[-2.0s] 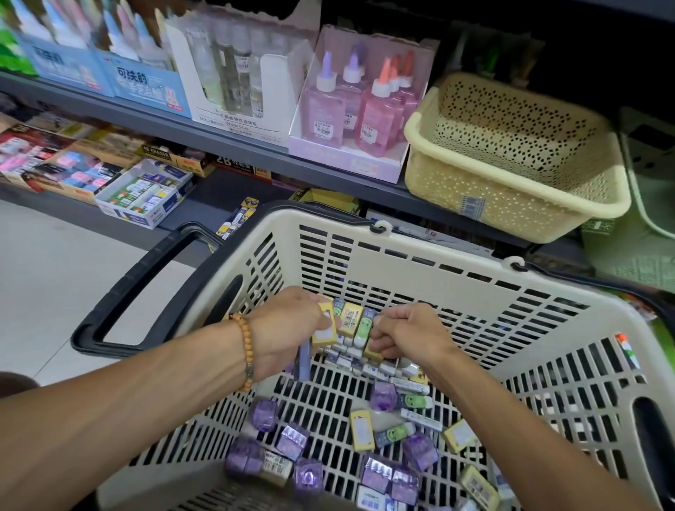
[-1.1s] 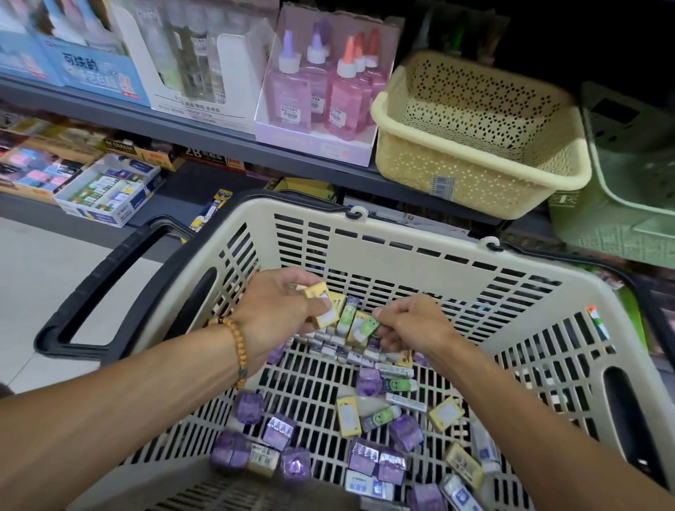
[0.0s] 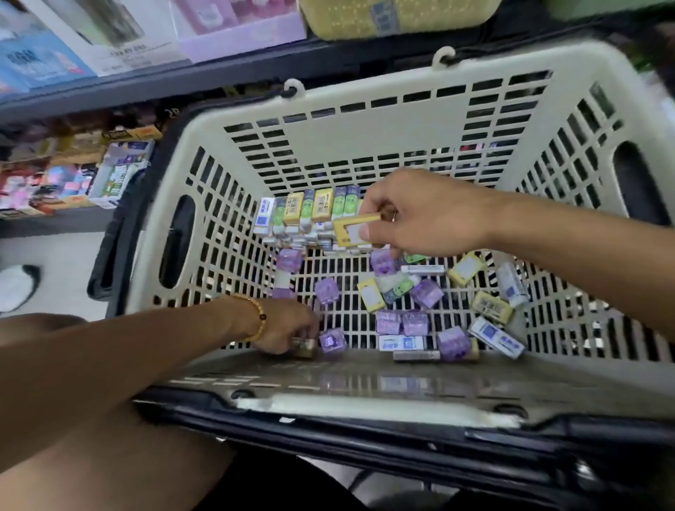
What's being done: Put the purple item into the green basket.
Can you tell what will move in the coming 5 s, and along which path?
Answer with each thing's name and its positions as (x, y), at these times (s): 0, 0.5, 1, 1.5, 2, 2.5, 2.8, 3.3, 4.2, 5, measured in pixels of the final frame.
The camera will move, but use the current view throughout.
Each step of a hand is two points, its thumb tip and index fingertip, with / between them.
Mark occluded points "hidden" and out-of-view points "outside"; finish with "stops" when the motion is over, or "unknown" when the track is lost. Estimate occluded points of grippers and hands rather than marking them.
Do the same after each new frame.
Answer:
yellow eraser: (356, 230) (372, 188) (374, 176) (372, 174) (374, 166) (387, 168) (415, 167) (401, 185) (367, 197) (367, 197)
yellow eraser: hidden hidden (364, 321) (399, 293) (413, 312) (424, 336) (428, 335) (353, 260) (283, 202) (202, 231)
yellow eraser: (370, 294) (381, 308) (342, 347) (394, 319) (406, 341) (424, 354) (431, 347) (372, 274) (322, 210) (242, 238)
white and blue eraser: (402, 342) (402, 342) (402, 342) (402, 342) hidden hidden hidden (342, 305) (316, 249) (247, 278)
right hand: (357, 228)/(367, 238) (372, 184)/(380, 195) (378, 173)/(390, 187) (378, 169)/(388, 182) (379, 159)/(393, 172) (395, 164)/(408, 176) (411, 163)/(425, 173) (404, 171)/(405, 185) (402, 174)/(389, 183) (270, 192)/(263, 203)

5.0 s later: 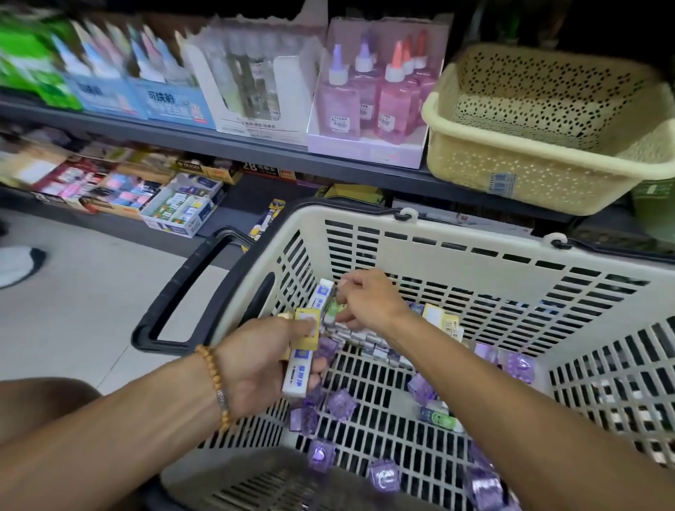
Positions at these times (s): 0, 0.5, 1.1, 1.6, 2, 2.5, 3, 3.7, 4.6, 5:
yellow eraser: (285, 319) (290, 309) (306, 284) (322, 298) (425, 332) (530, 314) (524, 314) (517, 314) (374, 300) (374, 300)
yellow eraser: (307, 328) (337, 301) (338, 298) stops
white and blue eraser: (298, 372) (299, 359) (328, 313) (351, 307) stops
green and navy eraser: (440, 419) (440, 419) (440, 419) (440, 419) (440, 419) hidden hidden hidden hidden (345, 323)
white eraser: (449, 376) (449, 376) (449, 376) (449, 376) (449, 376) hidden hidden hidden (377, 333) (408, 309)
white eraser: (465, 412) (465, 412) (465, 412) (465, 412) (465, 412) (465, 412) (465, 412) (465, 412) (346, 385) (349, 358)
left hand: (317, 326)/(324, 330) (305, 350)/(312, 325) (328, 301)/(337, 296) (336, 312)/(341, 312) (418, 374)/(415, 354) (437, 411)/(475, 378) (436, 416)/(467, 391) (463, 430)/(469, 407) (369, 361)/(369, 351) (362, 328)/(365, 321)
right hand: (340, 284)/(330, 293) (343, 292)/(339, 299) (322, 323)/(338, 313) (364, 301)/(363, 288) (423, 317)/(426, 322) (535, 296)/(549, 315) (534, 298)/(537, 312) (524, 300)/(528, 314) (403, 287)/(394, 297) (416, 310)/(420, 325)

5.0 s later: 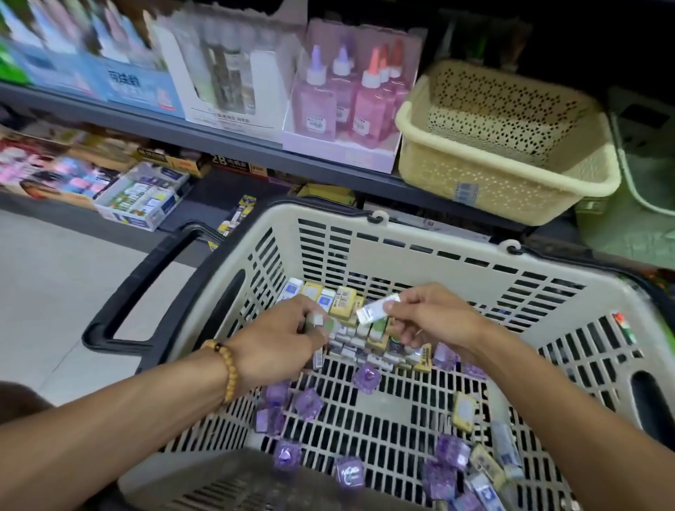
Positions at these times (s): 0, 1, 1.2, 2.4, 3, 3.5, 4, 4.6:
green and navy eraser: (315, 321) (332, 316) (358, 314) (391, 312) stops
white eraser: (377, 309) (363, 304) stops
white eraser: (317, 356) (336, 331) (340, 326) (389, 350) (501, 289) (495, 308) stops
white and blue eraser: (485, 493) (485, 493) (485, 493) (485, 493) (485, 493) (485, 493) (485, 493) (431, 490)
white and blue eraser: (506, 450) (506, 450) (506, 450) (506, 450) (506, 450) (503, 478) (492, 490) (459, 502)
left hand: (332, 326)/(335, 320) (356, 304)/(344, 313) (354, 296)/(355, 307) (393, 342)/(391, 336) (475, 428)/(473, 391) (463, 459)/(523, 460) outside/(502, 487) (431, 496)/(445, 457)
right hand: (385, 309)/(388, 324) (391, 306)/(386, 306) (369, 322)/(368, 324) (400, 337)/(395, 344) (530, 273)/(530, 290) (529, 301)/(518, 311) (518, 295)/(511, 301) (516, 292)/(509, 301)

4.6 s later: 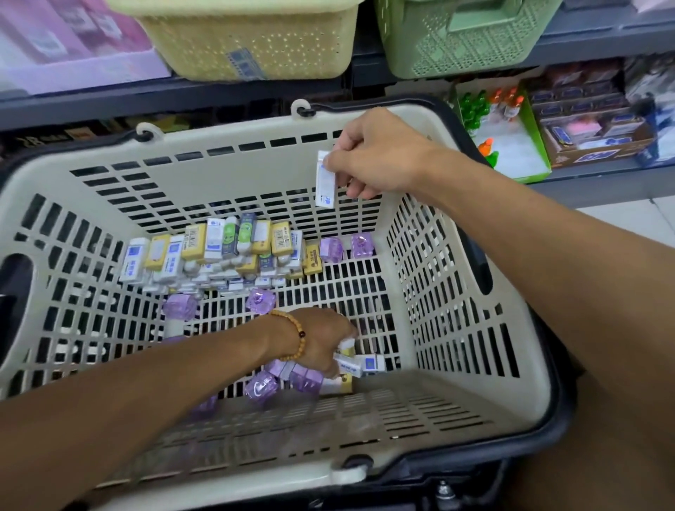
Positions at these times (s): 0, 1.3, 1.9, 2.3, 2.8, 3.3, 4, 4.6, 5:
white eraser: (326, 179) (318, 185) (260, 214) (135, 239) (137, 246) stops
yellow eraser: hidden (352, 365) (247, 332) (164, 319) (163, 291) (162, 286) (150, 268) (207, 239) (207, 234)
yellow eraser: hidden hidden (228, 307) (140, 309) (142, 283) (144, 273) (146, 259) (146, 248) (136, 232)
yellow eraser: (337, 385) (322, 390) (208, 355) (128, 350) (137, 323) (150, 316) (147, 300) (154, 286) (158, 258)
white and blue eraser: (348, 365) (362, 381) (243, 307) (147, 298) (142, 273) (131, 272) (149, 244) stops
white and blue eraser: (369, 363) (379, 369) (250, 281) (140, 275) (138, 248) stops
white and blue eraser: hidden (359, 355) (232, 295) (153, 300) (156, 276) (154, 272) (150, 265) (148, 248) (136, 236)
left hand: (341, 370)/(355, 334) (342, 383)/(370, 344) (246, 337)/(256, 294) (159, 322)/(165, 305) (160, 298)/(168, 294) (153, 284)/(153, 282) (139, 270)/(141, 267) (137, 263)/(138, 257) (128, 238)/(133, 237)
right hand: (331, 157)/(333, 169) (320, 162)/(323, 173) (262, 193)/(267, 205) (152, 222)/(148, 230) (132, 227)/(145, 250) (106, 252)/(127, 272) (182, 226)/(164, 230) (209, 228)/(204, 224) (163, 262)/(130, 246)

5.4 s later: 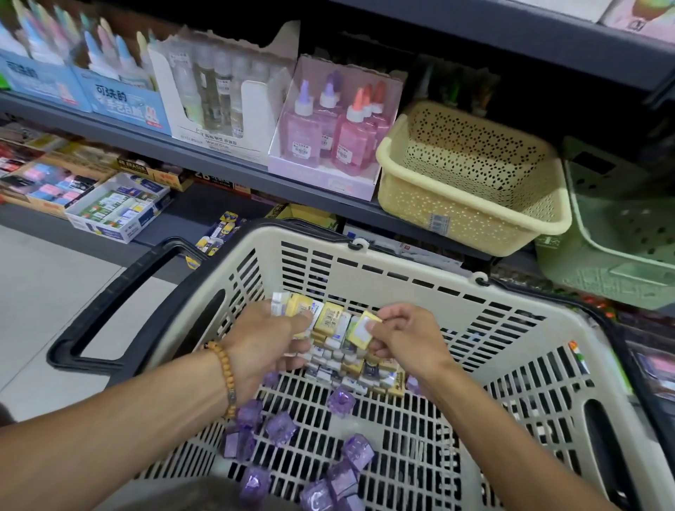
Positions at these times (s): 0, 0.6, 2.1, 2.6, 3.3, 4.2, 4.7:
yellow eraser: (299, 309) (347, 324) (320, 316) stops
yellow eraser: (364, 330) hidden (373, 341) stops
white and blue eraser: (280, 303) (318, 310) (335, 317) stops
purple pencil sharpener: (416, 378) (416, 378) (416, 378) (420, 395) (351, 425) (429, 498) (495, 488)
purple pencil sharpener: (445, 389) (445, 389) (445, 389) (431, 439) outside stops
purple pencil sharpener: (341, 401) (341, 401) (341, 401) (341, 401) (342, 405) (398, 502) (455, 452)
purple pencil sharpener: (281, 428) (281, 428) (281, 428) (284, 431) (289, 440) (352, 481) (412, 503)
purple pencil sharpener: (255, 482) (255, 482) (255, 482) (255, 482) (255, 482) outside outside
purple pencil sharpener: (316, 496) (316, 496) (316, 496) (316, 496) (316, 496) outside outside
purple pencil sharpener: (358, 451) (358, 451) (358, 451) (358, 451) (358, 451) (378, 482) (448, 492)
left hand: (311, 319)/(304, 315) (333, 333)/(327, 326) (321, 382)/(317, 375) (274, 443)/(295, 395) (283, 479)/(310, 405) outside/(363, 470) outside
right hand: (367, 325)/(370, 319) (355, 320)/(349, 324) (433, 352)/(424, 368) (424, 415)/(415, 399) (337, 445)/(336, 386) outside/(408, 490) (471, 478)/(436, 454)

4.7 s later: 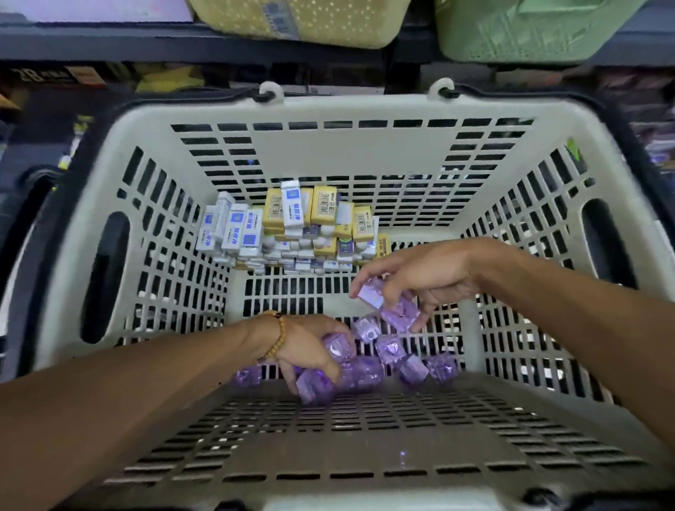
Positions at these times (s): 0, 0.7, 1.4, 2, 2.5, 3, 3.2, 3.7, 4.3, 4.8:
purple pencil sharpener: (400, 313) (646, 303) outside outside outside outside stops
purple pencil sharpener: (373, 293) (505, 219) (536, 10) outside (514, 5) (513, 8) outside outside outside outside
purple pencil sharpener: (339, 347) (417, 222) outside outside outside outside outside outside outside outside
purple pencil sharpener: (314, 387) (405, 281) (486, 115) (462, 41) (448, 31) (455, 29) (457, 26) (452, 22) outside outside
purple pencil sharpener: (344, 374) (574, 307) outside hidden hidden hidden outside outside hidden outside
left hand: (340, 382)/(357, 353) (435, 258)/(448, 226) (512, 54)/(518, 5) outside outside outside outside outside outside outside
right hand: (388, 310)/(352, 301) (493, 249)/(492, 212) (514, 37)/outside outside (488, 49)/outside (488, 35)/(517, 4) (499, 37)/outside (453, 32)/(466, 4) outside (518, 18)/outside

